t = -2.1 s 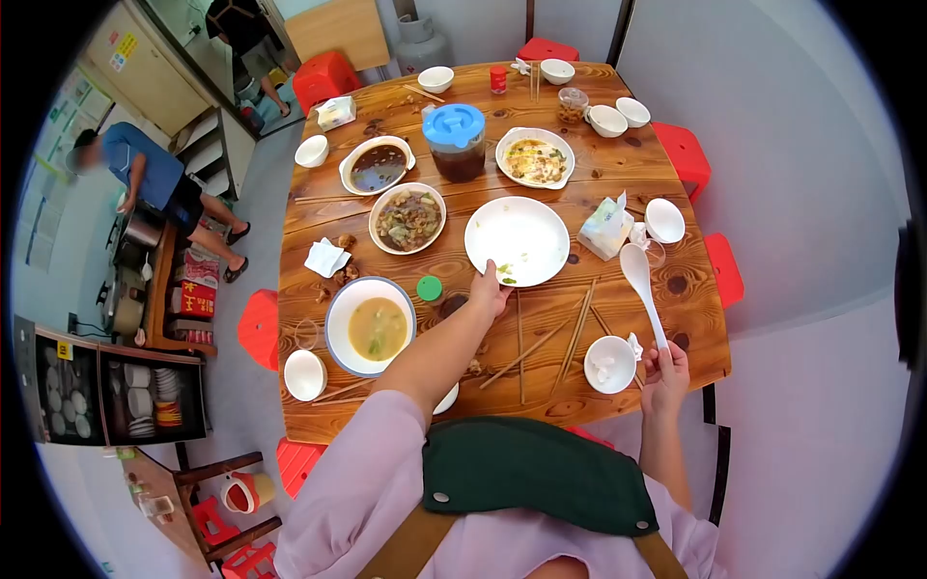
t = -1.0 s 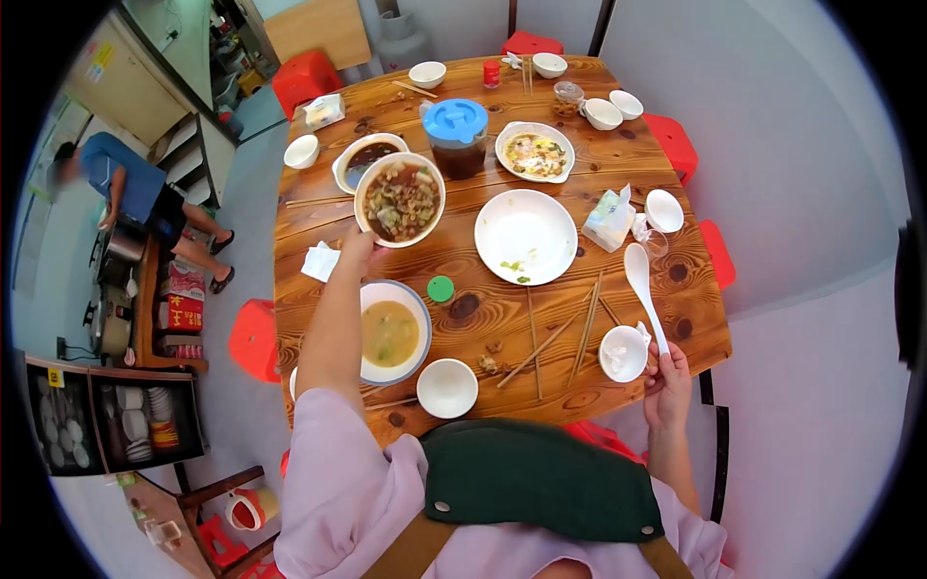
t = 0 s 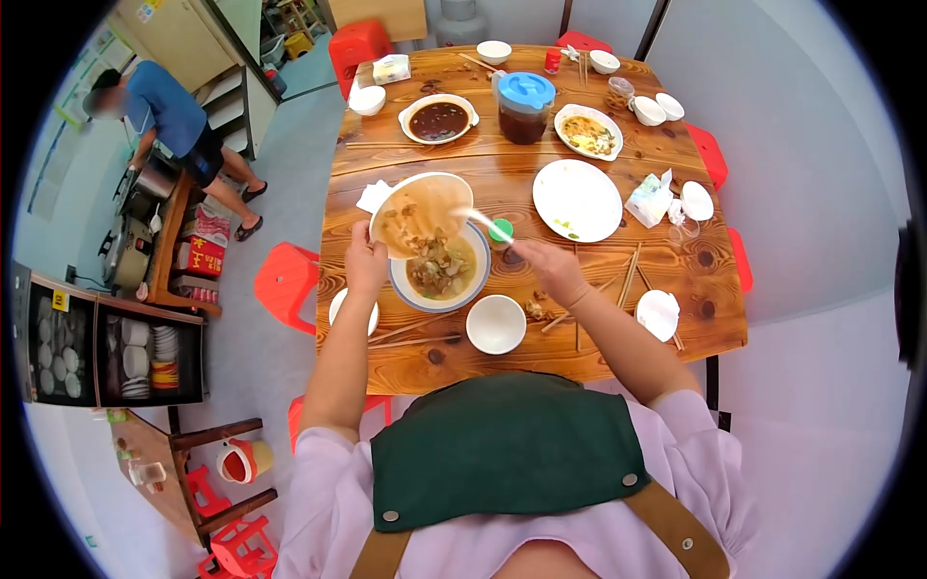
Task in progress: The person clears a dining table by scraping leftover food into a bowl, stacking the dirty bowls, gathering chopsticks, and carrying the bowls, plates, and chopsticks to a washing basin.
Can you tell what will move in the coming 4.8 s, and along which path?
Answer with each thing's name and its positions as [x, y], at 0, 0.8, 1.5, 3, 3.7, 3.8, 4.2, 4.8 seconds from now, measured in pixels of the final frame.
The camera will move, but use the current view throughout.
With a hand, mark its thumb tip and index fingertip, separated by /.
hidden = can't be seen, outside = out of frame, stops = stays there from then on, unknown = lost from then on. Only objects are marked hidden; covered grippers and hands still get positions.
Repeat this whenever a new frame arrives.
large white plastic serving spoon: [484, 221] [455, 241] [476, 252] [707, 243] [628, 204] [573, 194] [414, 214] [455, 242]
shallow round white serving bowl: [422, 216] [418, 214] [386, 210] [490, 175] stops
white eared dish with egg leftovers: [588, 132] [588, 132] [588, 132] [595, 131] [525, 151] [477, 164] [420, 218] [418, 212]
left hand: [379, 242]/[376, 228] [371, 240]/[368, 226] [355, 242]/[352, 228] [576, 145]/[575, 143] [472, 151]/[476, 138] [428, 168]/[431, 152] [371, 234]/[366, 215] [366, 230]/[362, 212]
right hand: [533, 260]/[517, 245] [511, 264]/[494, 254] [522, 296]/[513, 277] [719, 285]/[720, 278] [660, 260]/[658, 247] [614, 247]/[608, 230] [480, 244]/[456, 228] [520, 258]/[494, 248]

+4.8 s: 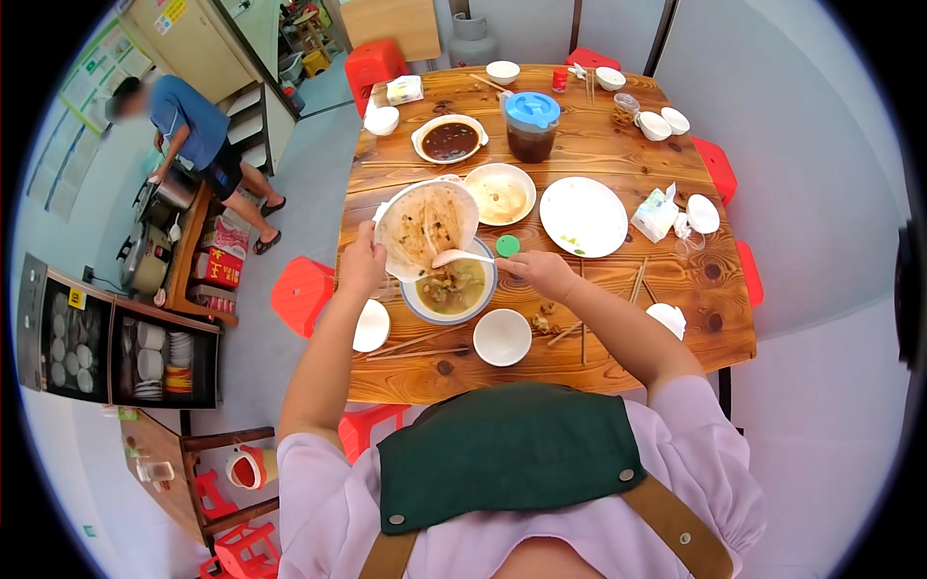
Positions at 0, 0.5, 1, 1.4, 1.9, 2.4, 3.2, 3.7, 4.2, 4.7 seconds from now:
large white plastic serving spoon: [462, 256] [477, 249] [473, 271] [455, 293] [509, 314] [436, 278] [518, 279] [580, 233] [564, 233] [523, 247]
white eared dish with egg leftovers: [426, 227] [438, 236] [418, 223] [415, 224] [589, 203] [587, 216] stops
white eared dish with brown sauce: [449, 139] [449, 139] [449, 139] [449, 139] [449, 139] [449, 139] [450, 140] [434, 147] [409, 239] [411, 247]
left hand: [378, 244]/[375, 227] [387, 241]/[389, 221] [364, 244]/[362, 227] [372, 256]/[369, 246] [559, 215]/[559, 210] [563, 225]/[558, 226] [445, 164]/[443, 161] [406, 171]/[408, 169] [370, 267]/[372, 262] [370, 258]/[364, 251]
right hand: [524, 272]/[499, 262] [532, 269]/[511, 262] [527, 295]/[508, 282] [506, 316]/[486, 304] [513, 321]/[499, 307] [501, 316]/[488, 309] [561, 309]/[551, 292] [610, 280]/[606, 259] [601, 285]/[597, 262] [568, 292]/[561, 265]

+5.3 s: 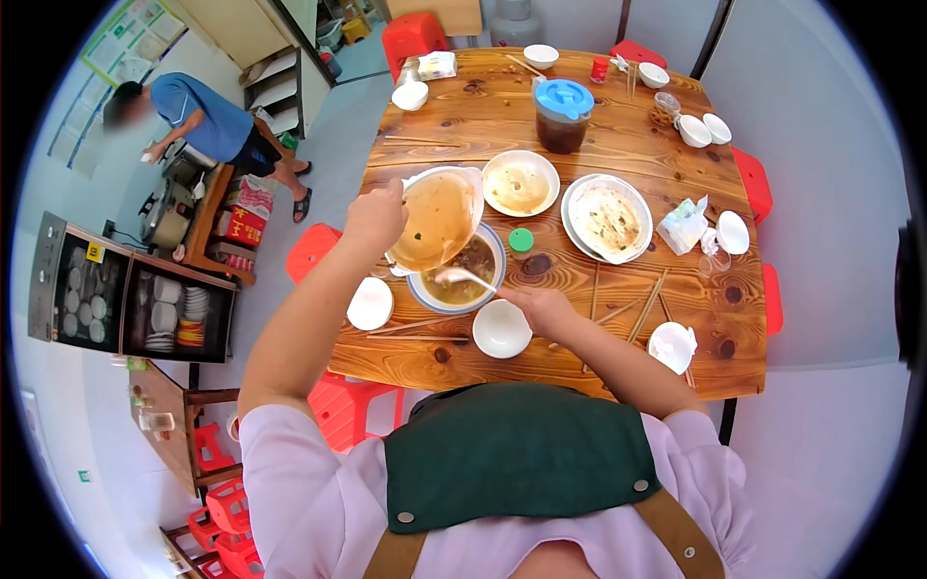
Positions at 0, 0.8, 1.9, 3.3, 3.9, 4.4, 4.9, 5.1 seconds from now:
large white plastic serving spoon: [466, 276] [486, 258] [692, 258] [655, 238] [645, 221] [628, 228] stops
shallow round white serving bowl: [520, 184] [520, 184] [520, 184] [604, 209] stops
white eared dish with brown sauce: [436, 220] [428, 212] [613, 216] stops
small white rice bowl: [369, 304] [369, 304] [369, 304] [369, 304] [369, 304] [369, 302] [388, 324] [461, 335]
left hand: [397, 206]/[391, 195] [379, 202]/[379, 188] [590, 227]/[581, 228] [572, 215]/[572, 211] [556, 236]/[549, 237] [369, 325]/[366, 320] [369, 346]/[369, 330] [434, 348]/[439, 331]
right hand: [527, 304]/[503, 288] [544, 291]/[526, 274] [695, 310]/[701, 295] [661, 264]/[664, 250] [660, 255]/[662, 241] [634, 259]/[637, 250] [681, 310]/[692, 295] [685, 360]/[692, 353]

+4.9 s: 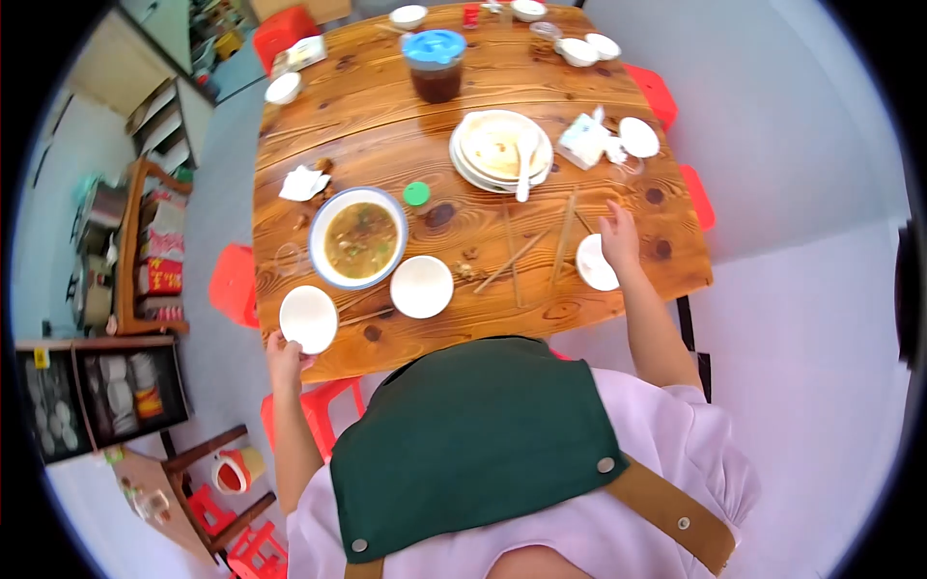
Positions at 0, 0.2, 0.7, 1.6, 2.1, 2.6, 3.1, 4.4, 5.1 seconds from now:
small white rice bowl: [309, 318] [380, 305] [420, 284] [419, 285] [419, 285] [419, 285] [419, 291] hidden hidden
small white rice bowl: [595, 262] [595, 262] [595, 262] [595, 262] [599, 261] [601, 261] [462, 269] [426, 296] hidden
small white rice bowl: [639, 138] [639, 138] [639, 138] [639, 138] [639, 138] [639, 138] [639, 138] [602, 115] [427, 287]
crumpled white tissue: [591, 266] [591, 266] [594, 263] [633, 228] stops
left hand: [297, 346]/[293, 331] [357, 327]/[359, 309] [402, 304]/[395, 294] [399, 303]/[396, 301] [402, 303]/[397, 300] [400, 307]/[398, 285] [384, 281]/[402, 282] [397, 289]/[402, 285] [379, 277]/[418, 272]
right hand: [601, 220]/[609, 203] [621, 269]/[626, 261] [589, 271]/[591, 259] [631, 262]/[631, 262] [595, 275]/[596, 264] [619, 271]/[622, 268] [496, 268]/[492, 259] [626, 128]/[615, 122] [443, 279]/[446, 269]

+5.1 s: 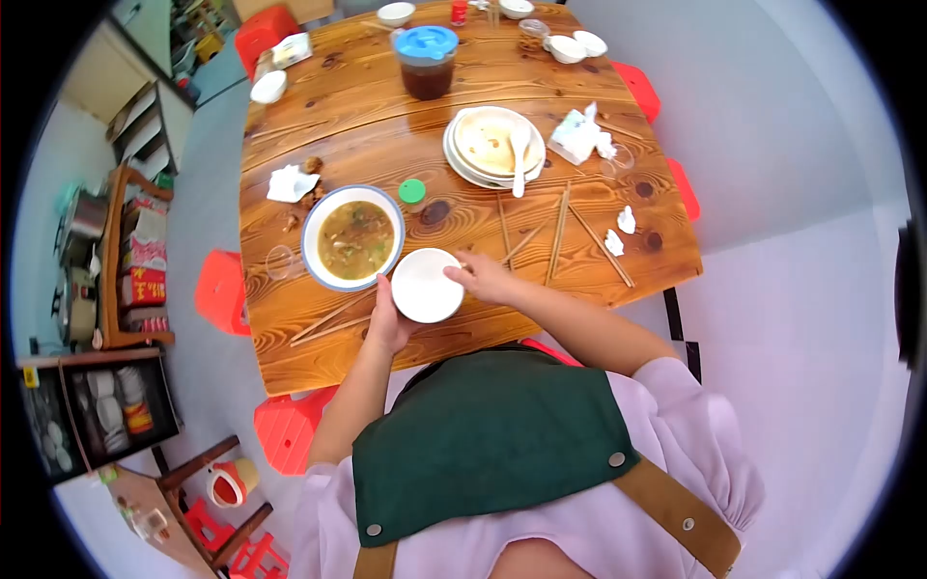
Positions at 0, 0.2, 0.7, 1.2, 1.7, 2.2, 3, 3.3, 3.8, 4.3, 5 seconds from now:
small white rice bowl: [427, 288] [429, 293] [589, 272] [707, 235] [720, 221] [734, 224] [700, 218] [686, 179] [626, 74] [602, 69] [612, 62]
small white rice bowl: [427, 285] [428, 292] [586, 269] [703, 236] [716, 220] [726, 225] [698, 218] [685, 177] [624, 74] [597, 72] [607, 71]
small white rice bowl: [589, 43] [589, 43] [589, 43] [589, 43] [589, 43] [589, 43] [589, 43] [589, 43] [589, 43] [589, 43] [607, 30]
left hand: [379, 276]/[418, 270] [381, 279]/[422, 270] [549, 238]/[573, 240] [696, 207]/[699, 217] [704, 197]/[707, 208] [723, 217]/[721, 214] [699, 227]/[691, 214] [690, 188]/[677, 180] [613, 72]/[613, 67] [597, 64]/[582, 69] [611, 58]/[595, 65]
right hand: [445, 277]/[446, 267] [444, 275]/[444, 269] [624, 256]/[604, 244] [724, 230]/[709, 224] [741, 212]/[725, 209] [751, 215]/[728, 206] [706, 201]/[692, 210] [686, 156]/[674, 173] [628, 56]/[617, 67] [610, 46]/[605, 59] [604, 25]/[592, 26]

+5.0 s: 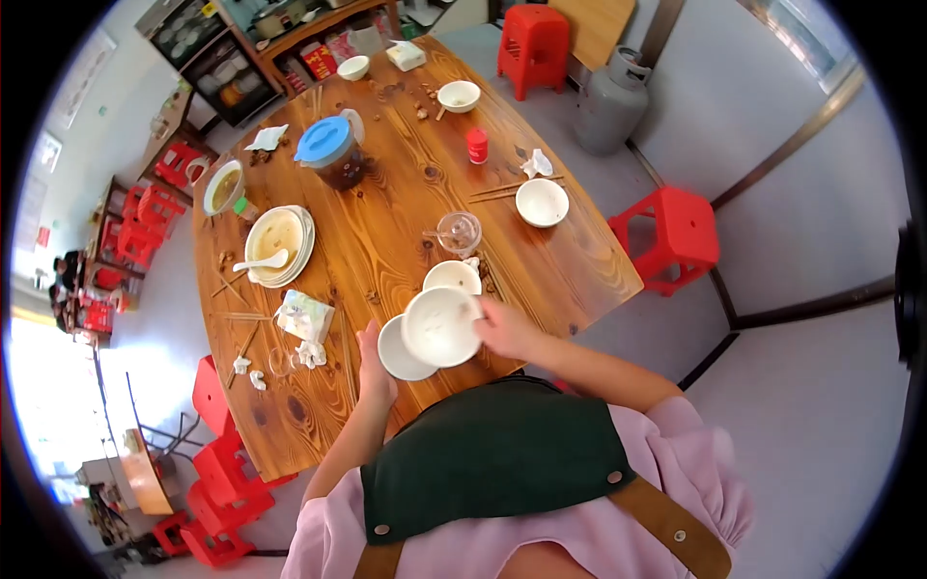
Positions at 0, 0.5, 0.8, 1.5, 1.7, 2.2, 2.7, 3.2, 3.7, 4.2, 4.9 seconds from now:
small white rice bowl: [406, 350] [415, 343] [416, 343] [413, 340] [412, 340] [413, 341] [414, 350] [496, 309] [674, 218] [650, 170] [575, 116]
small white rice bowl: [442, 326] [414, 340] [415, 340] hidden hidden hidden hidden hidden hidden hidden hidden
small white rice bowl: [452, 278] [452, 278] [467, 286] [412, 336] [411, 336] [411, 337] hidden hidden hidden hidden hidden
small white rice bowl: [542, 203] [542, 203] [542, 203] [542, 203] [541, 203] [444, 284] [426, 317] [494, 293] [674, 206] [654, 154] [566, 102]
left hand: [362, 331]/[383, 322] [384, 341]/[384, 329] [375, 337]/[394, 328] [398, 344]/[387, 323] [394, 340]/[387, 322] [365, 328]/[393, 324] [376, 330]/[409, 327] [449, 300]/[468, 292] [641, 201]/[649, 206] [622, 161]/[628, 160] [544, 117]/[548, 116]
right hand: [478, 324]/[466, 304] [482, 287]/[488, 293] [491, 291]/[487, 291] [479, 267]/[490, 256] [552, 220]/[553, 223] [474, 278]/[456, 273] [447, 294]/[428, 319] [543, 258]/[501, 281] [695, 191]/[671, 204] [663, 147]/[648, 155] [574, 77]/[560, 102]

